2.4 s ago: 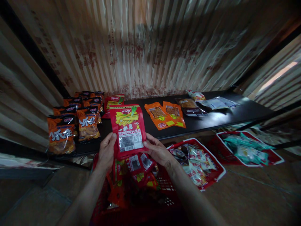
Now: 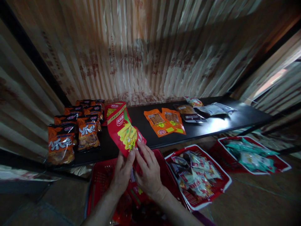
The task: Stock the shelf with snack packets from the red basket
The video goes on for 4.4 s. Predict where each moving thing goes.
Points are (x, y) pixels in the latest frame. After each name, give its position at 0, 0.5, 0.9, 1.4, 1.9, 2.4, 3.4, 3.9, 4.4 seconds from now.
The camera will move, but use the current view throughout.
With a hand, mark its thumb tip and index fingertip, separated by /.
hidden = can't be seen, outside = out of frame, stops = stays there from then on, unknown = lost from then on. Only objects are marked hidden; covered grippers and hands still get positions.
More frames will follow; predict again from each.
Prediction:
red snack packet with yellow sticks picture: (127, 134) (124, 142) (136, 155) (137, 159) (132, 164) (131, 164) (138, 150) (124, 137) (131, 131)
left hand: (131, 152)/(129, 143) (117, 145)/(124, 143) (127, 152)/(133, 153) (124, 149)/(127, 147) (116, 144)/(119, 144) (116, 144)/(118, 144) (127, 151)/(130, 151) (117, 142)/(119, 141) (125, 152)/(126, 145)
right hand: (138, 165)/(134, 149) (142, 155)/(146, 140) (150, 141)/(145, 140) (147, 142)/(144, 143) (141, 146)/(139, 146) (141, 146)/(139, 146) (148, 138)/(145, 139) (139, 151)/(137, 147) (141, 148)/(141, 143)

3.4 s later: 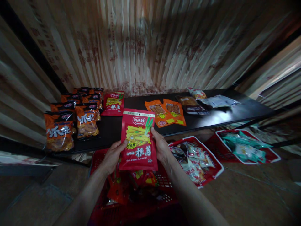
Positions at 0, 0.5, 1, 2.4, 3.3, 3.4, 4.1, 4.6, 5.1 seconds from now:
red snack packet with yellow sticks picture: (138, 139) (125, 126) (132, 120) (131, 120) (134, 124) (134, 124) (129, 129) (130, 132) (131, 132)
left hand: (128, 140)/(131, 140) (117, 131)/(119, 130) (126, 140)/(127, 134) (126, 139)/(127, 134) (127, 144)/(127, 138) (126, 144)/(126, 138) (121, 138)/(122, 135) (122, 140)/(123, 138) (124, 139)/(125, 137)
right hand: (150, 128)/(146, 129) (140, 140)/(138, 136) (143, 137)/(142, 133) (140, 140)/(141, 128) (146, 133)/(143, 130) (145, 132)/(143, 130) (142, 134)/(139, 133) (144, 132)/(140, 133) (144, 131)/(142, 130)

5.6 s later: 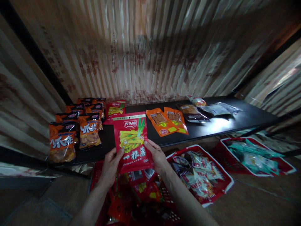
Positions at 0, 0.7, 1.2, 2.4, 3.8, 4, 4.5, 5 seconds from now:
red snack packet with yellow sticks picture: (132, 142) (139, 134) (137, 135) (136, 135) (121, 140) (120, 142) (119, 146) (119, 145)
left hand: (124, 149)/(125, 147) (127, 156)/(128, 144) (132, 157)/(134, 145) (138, 159)/(130, 141) (116, 147)/(119, 143) (114, 144)/(115, 140) (110, 142)/(111, 141) (110, 142)/(112, 139)
right hand: (144, 142)/(141, 140) (150, 138)/(148, 135) (149, 139)/(146, 135) (142, 145)/(139, 139) (138, 148)/(135, 146) (140, 148)/(136, 149) (138, 153)/(135, 155) (138, 150)/(135, 152)

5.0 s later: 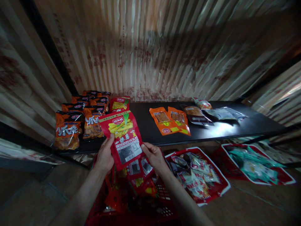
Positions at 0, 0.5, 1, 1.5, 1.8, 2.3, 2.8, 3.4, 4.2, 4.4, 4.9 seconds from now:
red snack packet with yellow sticks picture: (123, 138) (125, 137) (128, 140) (128, 141) (128, 139) (128, 133) (143, 130) (137, 130) (120, 108) (119, 108) (120, 112)
left hand: (114, 135)/(116, 133) (116, 135)/(119, 133) (117, 135)/(121, 132) (117, 135)/(125, 133) (117, 136)/(126, 134) (118, 137)/(130, 134) (137, 153)/(141, 140) (125, 142)/(125, 134) (118, 134)/(121, 122) (118, 133)/(120, 122) (119, 134)/(120, 124)
right hand: (142, 146)/(137, 147) (143, 144)/(143, 142) (146, 142)/(145, 146) (145, 143)/(145, 138) (147, 146)/(141, 139) (128, 166)/(139, 137) (142, 148)/(141, 136) (138, 135)/(137, 134) (123, 112)/(126, 112) (122, 113)/(125, 113) (128, 115)/(128, 119)

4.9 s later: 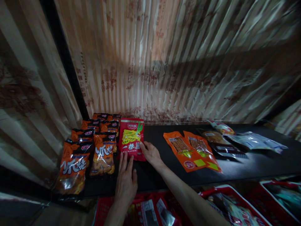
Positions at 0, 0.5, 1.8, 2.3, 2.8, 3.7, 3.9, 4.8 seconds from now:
left hand: (132, 169)/(133, 156) (132, 169)/(132, 155) (132, 169)/(132, 155) (133, 170)/(133, 156) (132, 170)/(133, 157) (152, 222)/(162, 216) outside unknown
right hand: (141, 143)/(140, 147) (141, 144)/(142, 142) (145, 134)/(145, 136) (125, 133)/(127, 125) (124, 135)/(125, 128) (166, 223)/(159, 215) outside outside/(158, 217)

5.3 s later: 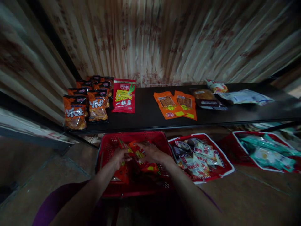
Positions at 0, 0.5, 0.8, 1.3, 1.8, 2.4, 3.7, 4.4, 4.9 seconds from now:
red snack packet with yellow sticks picture: (137, 151) (134, 152) (140, 145) (137, 143) (130, 133) (140, 122) (134, 118) stops
left hand: (128, 151)/(128, 149) (124, 138)/(126, 138) (123, 135)/(123, 134) (126, 141)/(130, 137) (116, 130)/(119, 128) (129, 136)/(129, 132) (123, 132)/(119, 133) (120, 130)/(118, 131) (120, 130)/(117, 131)
right hand: (140, 161)/(134, 143) (138, 150)/(135, 151) (150, 140)/(143, 140) (141, 134)/(137, 135) (132, 140)/(130, 137) (140, 133)/(140, 129) (136, 138)/(137, 129) (137, 141)/(137, 129) (140, 142)/(139, 127)

